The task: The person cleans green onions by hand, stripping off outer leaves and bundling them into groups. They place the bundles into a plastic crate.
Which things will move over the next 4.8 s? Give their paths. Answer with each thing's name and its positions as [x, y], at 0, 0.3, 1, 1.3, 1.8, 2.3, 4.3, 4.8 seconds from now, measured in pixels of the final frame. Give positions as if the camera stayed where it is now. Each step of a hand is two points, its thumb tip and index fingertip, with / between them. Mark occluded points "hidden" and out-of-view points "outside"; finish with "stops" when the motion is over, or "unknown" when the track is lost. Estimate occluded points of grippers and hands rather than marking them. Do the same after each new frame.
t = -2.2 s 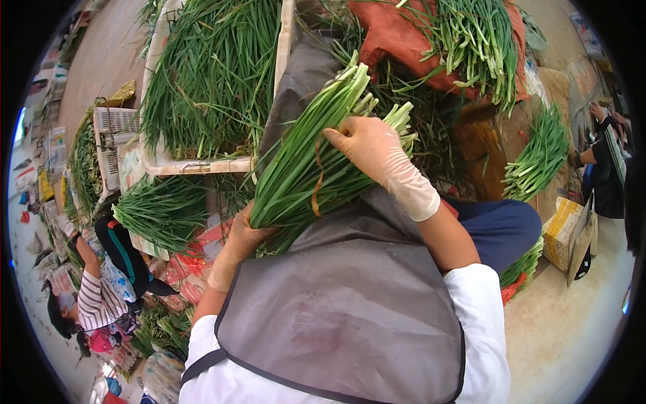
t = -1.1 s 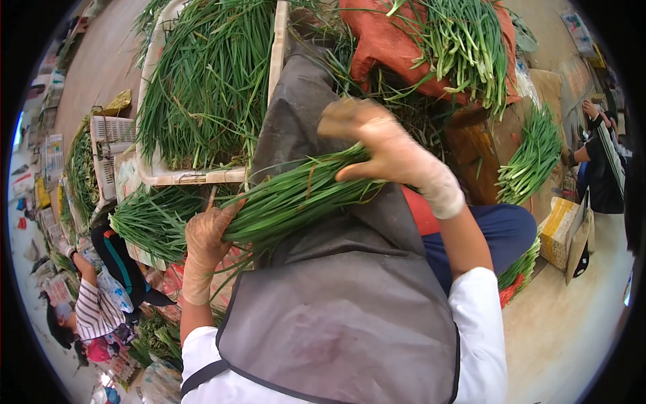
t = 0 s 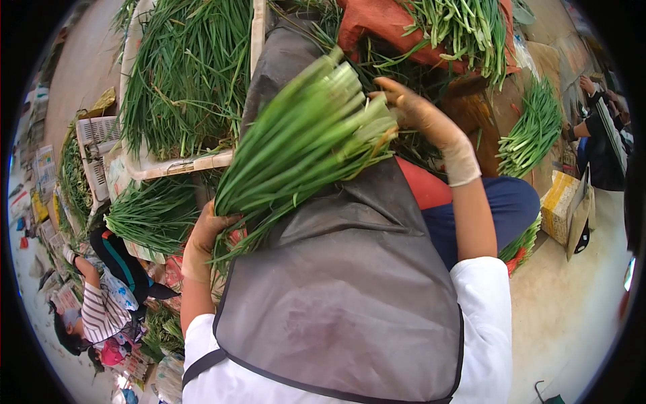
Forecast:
large bunch of green onions: [301, 146] [291, 143] [287, 146] [284, 141] [280, 150] [272, 146] hidden [446, 1]
left hand: [238, 219]/[241, 199] [249, 227]/[255, 213] [252, 234]/[259, 222] [247, 223]/[254, 211] [236, 226]/[242, 215] [235, 242]/[237, 209] unknown
right hand: [397, 99]/[379, 86] [366, 122]/[347, 100] [362, 125]/[362, 126] [428, 95]/[433, 91] [403, 65]/[392, 63] [237, 204]/[185, 198] unknown

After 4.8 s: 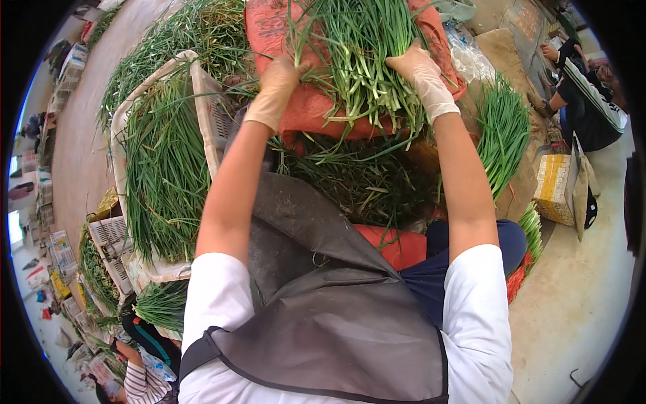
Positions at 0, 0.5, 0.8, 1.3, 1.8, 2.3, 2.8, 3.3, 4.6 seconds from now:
small bunch of green onions: [298, 42] [307, 107] [296, 162] [293, 166] [269, 175] [264, 150] [283, 165] [239, 148] [285, 143]
left hand: [305, 65]/[290, 66] [311, 148]/[325, 153] [313, 174]/[322, 181] [313, 175]/[322, 171] [282, 175]/[294, 176] [276, 156]/[293, 148] [313, 171]/[321, 171] [252, 149]/[265, 147] [309, 144]/[318, 145]
right hand: [389, 61]/[417, 44] [311, 147]/[310, 159] [323, 190]/[327, 183] [329, 181]/[327, 180] [344, 171]/[334, 175] [359, 49]/[362, 45] [322, 184]/[321, 181] [344, 76]/[364, 73] [321, 175]/[325, 179]

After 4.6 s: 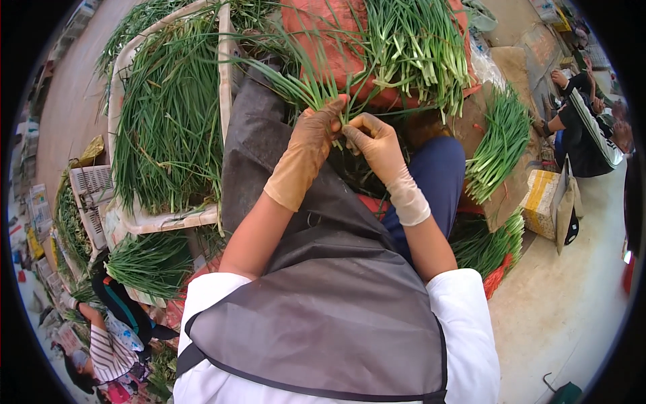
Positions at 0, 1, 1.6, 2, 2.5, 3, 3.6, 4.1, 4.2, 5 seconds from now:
small bunch of green onions: [313, 93] [278, 107] [279, 87] [283, 91] [299, 88] [303, 103] [281, 86] [303, 109] [291, 113] [304, 107]
left hand: [339, 98]/[345, 102] [291, 115]/[303, 117] [286, 91]/[300, 94] [303, 95]/[308, 95] [320, 95]/[333, 96] [332, 112]/[337, 113] [298, 90]/[308, 95] [330, 121]/[334, 120] [318, 127]/[317, 125] [334, 115]/[338, 118]
right hand: [346, 130]/[348, 135] [339, 115]/[324, 127] [390, 41]/[400, 46] [350, 127]/[361, 127] [385, 46]/[393, 51] [339, 137]/[339, 137] [403, 49]/[416, 51] [335, 188]/[334, 180] [361, 106]/[366, 101] [355, 129]/[355, 136]

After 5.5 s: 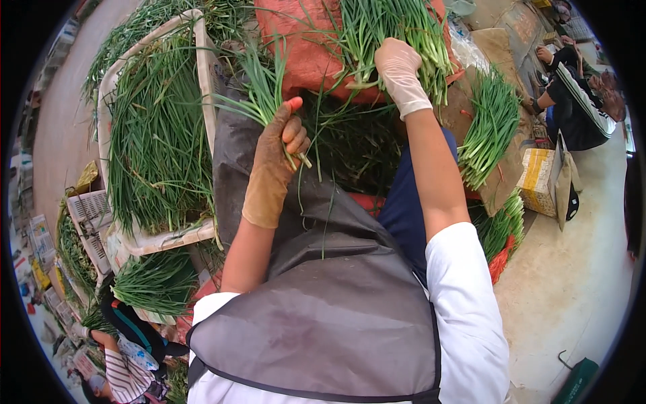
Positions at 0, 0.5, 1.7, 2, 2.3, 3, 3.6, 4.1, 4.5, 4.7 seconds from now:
small bunch of green onions: [268, 106] [289, 112] [185, 103] [251, 104] [256, 112] [229, 113] [271, 109] [217, 103] [223, 107] [226, 111]
left hand: [283, 107]/[300, 99] [320, 120]/[324, 119] [204, 100]/[211, 93] [259, 113]/[270, 109] [272, 114]/[277, 116] [249, 116]/[258, 113] [307, 118]/[304, 120] [234, 104]/[245, 103] [243, 108]/[248, 107] [249, 112]/[254, 108]
right hand: [377, 47]/[387, 53] [327, 150]/[333, 147] [337, 115]/[350, 114] [337, 37]/[347, 39] [363, 65]/[359, 73] [327, 68]/[334, 74] [327, 138]/[323, 142] [284, 56]/[301, 60] [302, 71]/[325, 73] [323, 71]/[324, 76]

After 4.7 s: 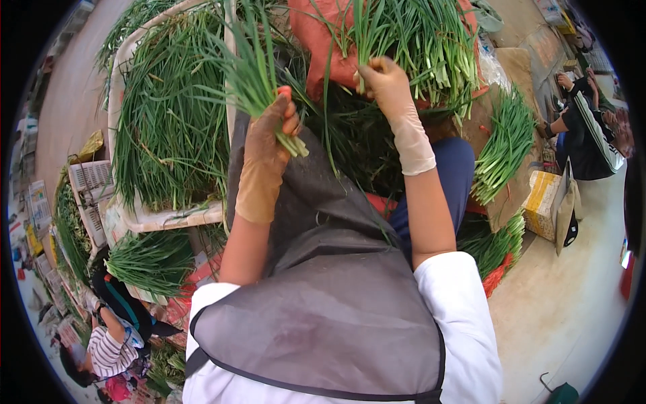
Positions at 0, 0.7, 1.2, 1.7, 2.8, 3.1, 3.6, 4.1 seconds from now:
small bunch of green onions: [257, 91] [319, 104] [311, 104] [317, 96] [292, 74] [275, 90] [317, 94] [259, 74]
left hand: [282, 96]/[286, 93] [345, 119]/[346, 117] [343, 119]/[339, 109] [344, 124]/[338, 126] [308, 87]/[323, 87] [291, 97]/[303, 98] [343, 116]/[343, 114] [276, 81]/[287, 78]
right hand: [360, 67]/[359, 71] [375, 128]/[376, 128] [377, 120]/[378, 111] [396, 119]/[392, 114] [353, 65]/[365, 72] [353, 64]/[367, 69] [344, 137]/[351, 137] [341, 44]/[362, 51]

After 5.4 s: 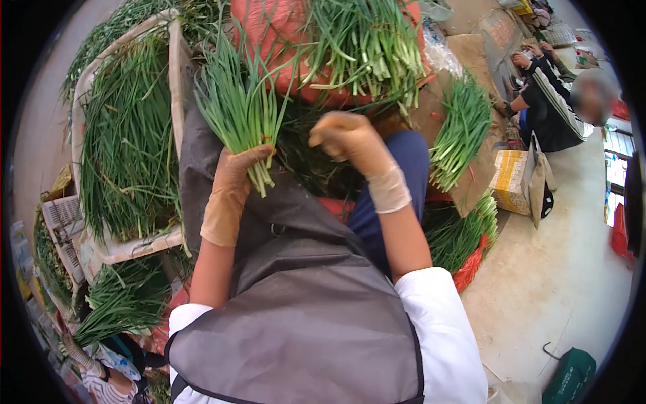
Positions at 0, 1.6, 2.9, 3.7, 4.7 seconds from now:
small bunch of green onions: [245, 119] [209, 122] [231, 93] [221, 108] [213, 110]
left hand: [268, 148]/[263, 135] [212, 167]/[219, 139] [261, 109]/[270, 109] [239, 123]/[246, 121] [247, 125]/[247, 118]
right hand: [320, 129]/[317, 137] [360, 149]/[359, 146] [327, 83]/[330, 92] [306, 83]/[317, 90] [324, 86]/[324, 92]

